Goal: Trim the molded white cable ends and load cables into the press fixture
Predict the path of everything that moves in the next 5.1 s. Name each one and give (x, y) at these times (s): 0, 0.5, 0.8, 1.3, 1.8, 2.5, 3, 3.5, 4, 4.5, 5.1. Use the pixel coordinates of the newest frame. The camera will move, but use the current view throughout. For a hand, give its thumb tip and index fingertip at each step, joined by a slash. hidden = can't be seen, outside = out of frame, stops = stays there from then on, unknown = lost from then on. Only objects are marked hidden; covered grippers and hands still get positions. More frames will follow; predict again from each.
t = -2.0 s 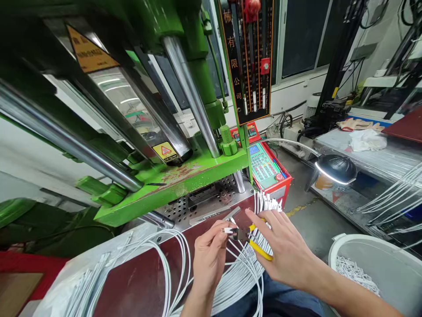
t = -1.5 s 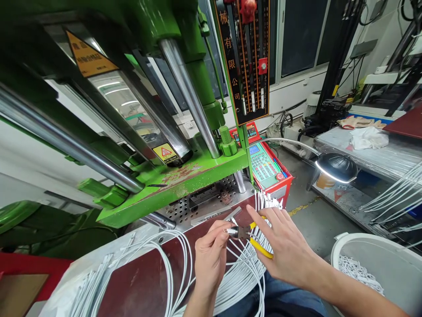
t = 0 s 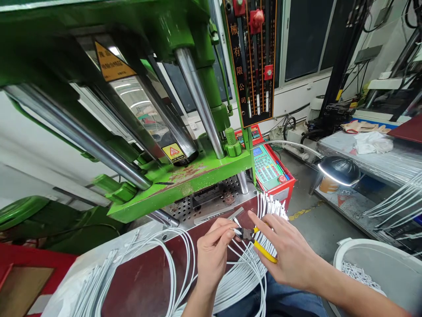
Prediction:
yellow-handled cutters: (258, 241) (258, 241) (255, 242) (255, 244) (252, 242) (251, 237) (307, 218) (261, 239) (248, 245) stops
white cable with molded plug: (237, 232) (237, 233) (235, 232) (233, 230) (231, 230) (232, 228) (231, 227) (233, 234) (226, 236) stops
left hand: (232, 232)/(237, 226) (232, 232)/(238, 228) (230, 229)/(237, 230) (229, 229)/(235, 230) (224, 221)/(237, 221) (225, 225)/(233, 218) (221, 225)/(233, 220) (221, 228)/(235, 226) (221, 236)/(224, 232) (220, 236)/(222, 229) (221, 234)/(226, 233)
right hand: (260, 249)/(250, 215) (259, 248)/(248, 217) (254, 248)/(245, 220) (251, 255)/(241, 229) (250, 250)/(243, 223) (251, 244)/(245, 218) (298, 217)/(275, 203) (246, 249)/(245, 242) (247, 255)/(239, 220) (246, 251)/(239, 218) (252, 250)/(239, 227)

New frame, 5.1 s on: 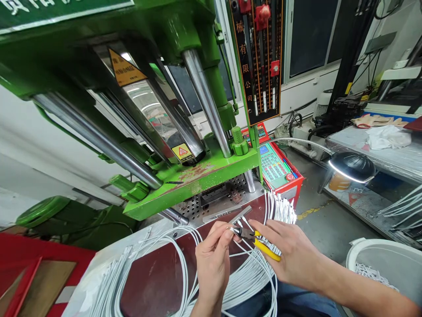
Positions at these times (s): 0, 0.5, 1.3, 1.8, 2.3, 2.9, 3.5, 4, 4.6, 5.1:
yellow-handled cutters: (260, 240) (258, 240) (258, 243) (254, 245) (267, 228) (266, 224) (253, 241) (254, 239) (253, 238) (250, 241)
white cable with molded plug: (235, 231) (236, 231) (237, 233) (234, 233) (233, 230) (234, 244) (227, 233) (229, 233) (230, 229) (229, 228)
left hand: (232, 231)/(236, 230) (232, 232)/(237, 225) (232, 235)/(236, 230) (229, 231)/(234, 231) (228, 228)/(234, 230) (227, 229)/(228, 254) (220, 223)/(233, 228) (223, 224)/(236, 229) stops
right hand: (263, 248)/(249, 224) (257, 252)/(249, 219) (254, 250)/(249, 217) (250, 250)/(245, 221) (254, 235)/(251, 220) (261, 220)/(249, 217) (256, 247)/(243, 219) (257, 242)/(244, 216) (253, 244)/(245, 218) (248, 246)/(243, 220)

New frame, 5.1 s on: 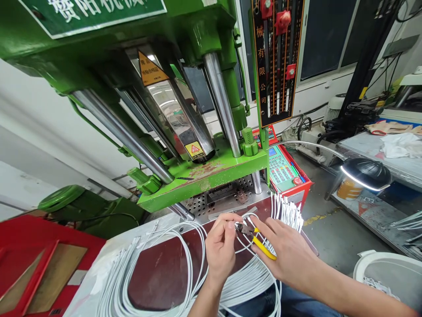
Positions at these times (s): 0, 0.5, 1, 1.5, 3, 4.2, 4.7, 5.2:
yellow-handled cutters: (258, 240) (256, 241) (255, 237) (255, 236) (254, 237) (260, 237) (298, 251) (302, 208)
white cable with molded plug: (237, 225) (238, 221) (237, 221) (237, 220) (234, 224) (239, 223) (265, 222) (282, 220)
left hand: (231, 223)/(242, 225) (233, 221)/(237, 215) (232, 225)/(237, 214) (232, 226)/(235, 213) (232, 232)/(230, 217) (236, 227)/(240, 219) (260, 212)/(272, 230) (287, 228)/(289, 244)
right hand: (256, 245)/(251, 219) (252, 251)/(250, 239) (254, 241)/(250, 213) (250, 244)/(248, 225) (251, 243)/(249, 214) (261, 240)/(255, 216) (282, 260)/(279, 252) (287, 219)/(287, 213)

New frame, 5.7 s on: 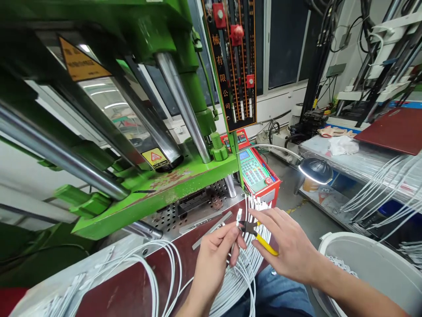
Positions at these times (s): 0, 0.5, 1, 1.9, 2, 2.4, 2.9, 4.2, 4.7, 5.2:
yellow-handled cutters: (259, 234) (265, 221) (254, 214) (250, 240) (250, 240) (250, 240) (256, 245) (253, 235) (250, 235) (250, 232)
white cable with molded plug: (239, 220) (245, 228) (243, 227) (227, 228) (226, 228) (227, 227) (229, 226) (231, 224) stops
left hand: (239, 227)/(245, 241) (245, 231)/(249, 246) (244, 238)/(251, 249) (226, 235)/(236, 250) (225, 236)/(235, 250) (224, 237)/(235, 242) (224, 235)/(232, 229) (230, 230)/(238, 224) stops
right hand: (257, 240)/(249, 212) (254, 226)/(252, 206) (242, 217)/(241, 213) (249, 250)/(240, 226) (248, 250)/(240, 226) (248, 248)/(240, 226) (251, 264)/(249, 262) (249, 246)/(242, 220) (245, 244)/(242, 218) (246, 239)/(242, 212)

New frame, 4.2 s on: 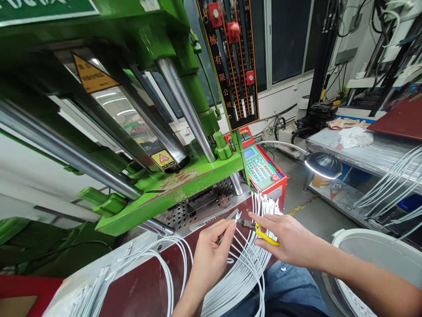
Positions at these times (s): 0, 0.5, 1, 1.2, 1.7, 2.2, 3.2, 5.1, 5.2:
white cable with molded plug: (237, 220) (235, 219) (236, 217) (236, 217) (233, 218) (233, 218) (232, 215) (227, 215) (229, 216)
left hand: (236, 226)/(244, 220) (236, 226)/(243, 226) (236, 225)/(243, 223) (236, 224)/(241, 216) (233, 224)/(239, 217) (234, 226)/(238, 221) (233, 227)/(233, 211) (226, 219)/(229, 214) unknown
right hand: (256, 242)/(249, 216) (252, 239)/(248, 215) (252, 234)/(248, 209) (251, 238)/(246, 212) (248, 249)/(245, 242) (249, 235)/(247, 205) (247, 235)/(249, 205) (252, 245)/(244, 220) (253, 230)/(246, 205)

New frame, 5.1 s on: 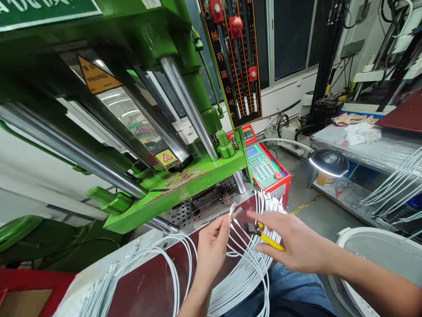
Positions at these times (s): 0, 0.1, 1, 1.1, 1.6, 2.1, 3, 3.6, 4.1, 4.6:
yellow-handled cutters: (265, 235) (262, 225) (267, 231) (265, 235) (262, 232) (262, 242) (258, 244) (256, 242) (336, 234) hidden
white cable with molded plug: (231, 214) (233, 215) (244, 225) (243, 225) (241, 228) (236, 227) (234, 227) (232, 226) (229, 236) (227, 223)
small white plastic scrap: hidden hidden hidden hidden hidden (240, 225) (235, 225) (235, 224) (320, 213) hidden
right hand: (257, 244)/(248, 219) (258, 229)/(250, 204) (264, 236)/(261, 223) (260, 245)/(268, 246) (261, 235)/(254, 211) (253, 249)/(264, 261) (249, 249)/(259, 266) (248, 259)/(245, 260) (328, 240)/(319, 231) unknown

